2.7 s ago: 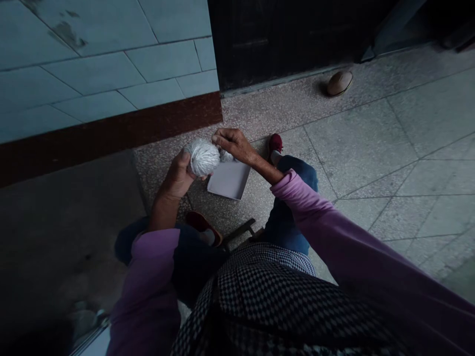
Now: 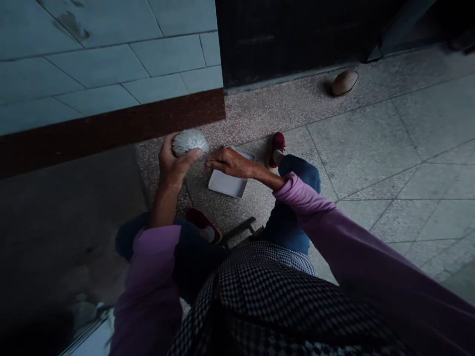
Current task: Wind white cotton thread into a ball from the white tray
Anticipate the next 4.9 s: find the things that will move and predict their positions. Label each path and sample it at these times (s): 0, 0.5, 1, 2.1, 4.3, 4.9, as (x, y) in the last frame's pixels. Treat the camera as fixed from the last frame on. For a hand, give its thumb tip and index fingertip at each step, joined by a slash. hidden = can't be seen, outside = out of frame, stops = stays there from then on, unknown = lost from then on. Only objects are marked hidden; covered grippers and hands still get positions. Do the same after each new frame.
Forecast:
large white cotton thread ball: (190, 144) (210, 162) (188, 141) (195, 142) hidden (188, 144)
left hand: (196, 146)/(182, 137) (208, 164)/(208, 154) (174, 138)/(182, 142) (185, 143)/(190, 142) unknown
right hand: (195, 161)/(213, 168) (201, 133)/(223, 147) (196, 157)/(212, 165) (202, 141)/(202, 146) (204, 145)/(218, 154) (203, 157)/(210, 164)

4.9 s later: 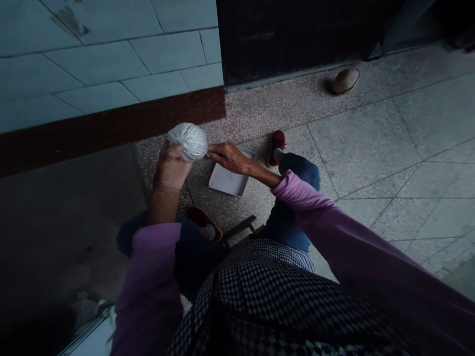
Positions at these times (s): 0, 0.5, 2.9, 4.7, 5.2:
large white cotton thread ball: (188, 141) (201, 152) (192, 148) (183, 146) (202, 161)
left hand: (184, 142)/(183, 136) (211, 154)/(195, 140) (202, 153)/(187, 141) (194, 147)/(189, 139) (207, 160)/(207, 152)
right hand: (203, 156)/(211, 162) (208, 138)/(212, 149) (207, 172)/(216, 179) (200, 168)/(210, 175) (188, 139)/(211, 145)

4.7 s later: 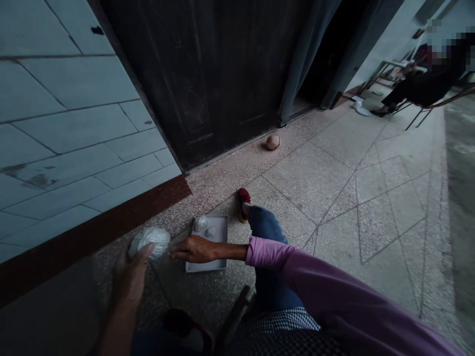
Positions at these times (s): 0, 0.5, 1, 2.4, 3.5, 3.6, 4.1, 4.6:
large white cotton thread ball: (149, 243) (170, 251) (149, 239) (159, 234) (178, 240) (179, 240) (170, 244) (157, 237)
left hand: (160, 240)/(156, 233) (173, 249)/(175, 239) (149, 241)/(147, 225) (165, 244)/(152, 224) (176, 242)/(178, 237) (178, 243)/(179, 238) (162, 246)/(165, 242) (168, 238)/(151, 233)
right hand: (170, 258)/(181, 262) (152, 236)/(177, 232) (164, 242)/(177, 244) (180, 236)/(186, 240) (167, 221)/(183, 230) (164, 224)/(183, 229) (163, 229)/(184, 231) (162, 247)/(174, 251)

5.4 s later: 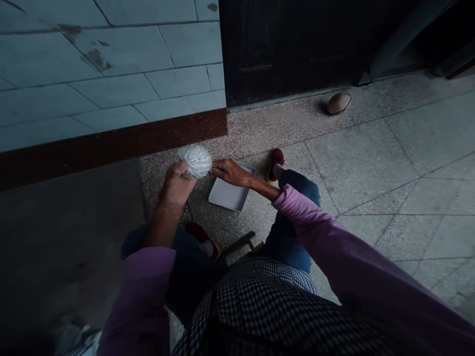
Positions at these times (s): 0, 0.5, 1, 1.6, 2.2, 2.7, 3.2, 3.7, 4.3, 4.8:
large white cotton thread ball: (194, 161) (204, 169) (202, 168) (207, 169) (205, 170) (195, 162) (216, 177) (195, 161) (218, 175) (213, 175)
left hand: (188, 158)/(188, 156) (209, 168)/(197, 161) (198, 167)/(197, 164) (213, 172)/(202, 159) (204, 174)/(204, 163) (205, 166)/(190, 156) (215, 185)/(212, 166) (199, 168)/(184, 155) (218, 182)/(217, 163) (210, 176)/(211, 163)
right hand: (206, 172)/(214, 178) (205, 149)/(217, 163) unknown

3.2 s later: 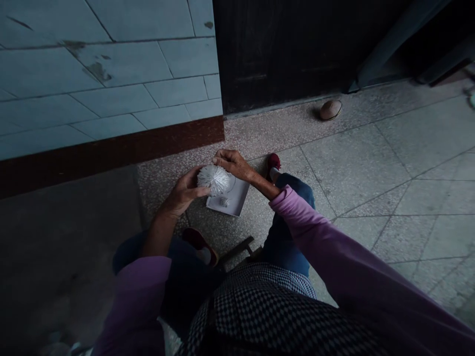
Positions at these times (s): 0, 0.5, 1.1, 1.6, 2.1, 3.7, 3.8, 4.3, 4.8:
large white cotton thread ball: (213, 181) (192, 166) (215, 179) (210, 179) (190, 167) (208, 181) (207, 182) (187, 172) (188, 172)
left hand: (212, 188)/(209, 170) (196, 173)/(182, 160) (215, 186)/(215, 168) (208, 180)/(209, 167) (197, 170)/(186, 163) (209, 179)/(210, 178) (207, 178)/(209, 178) (170, 167)/(182, 165) (193, 168)/(184, 167)
right hand: (203, 158)/(218, 166) (201, 183)/(208, 189) (201, 158)/(219, 165) (203, 159)/(216, 167) (194, 189)/(208, 193) (201, 158)/(216, 170) (204, 155)/(218, 168) (193, 163)/(212, 174) (191, 190)/(208, 195)

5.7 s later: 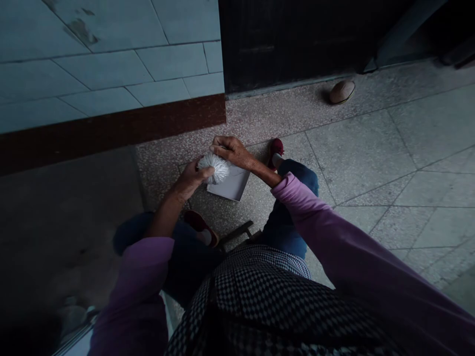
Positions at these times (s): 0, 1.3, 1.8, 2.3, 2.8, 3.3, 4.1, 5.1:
large white cotton thread ball: (213, 168) (204, 166) (166, 146) (210, 171) (167, 150) (201, 165) (180, 152) (204, 168)
left hand: (218, 170)/(214, 163) (194, 161)/(203, 160) (153, 146)/(157, 139) (203, 167)/(207, 164) (148, 150)/(163, 142) (206, 161)/(200, 156) (167, 151)/(174, 144) (197, 169)/(203, 158)
right hand: (198, 144)/(218, 153) (195, 141)/(216, 155) (189, 181)/(207, 185) (204, 129)/(220, 146) (198, 166)/(210, 171) (195, 147)/(212, 162) unknown

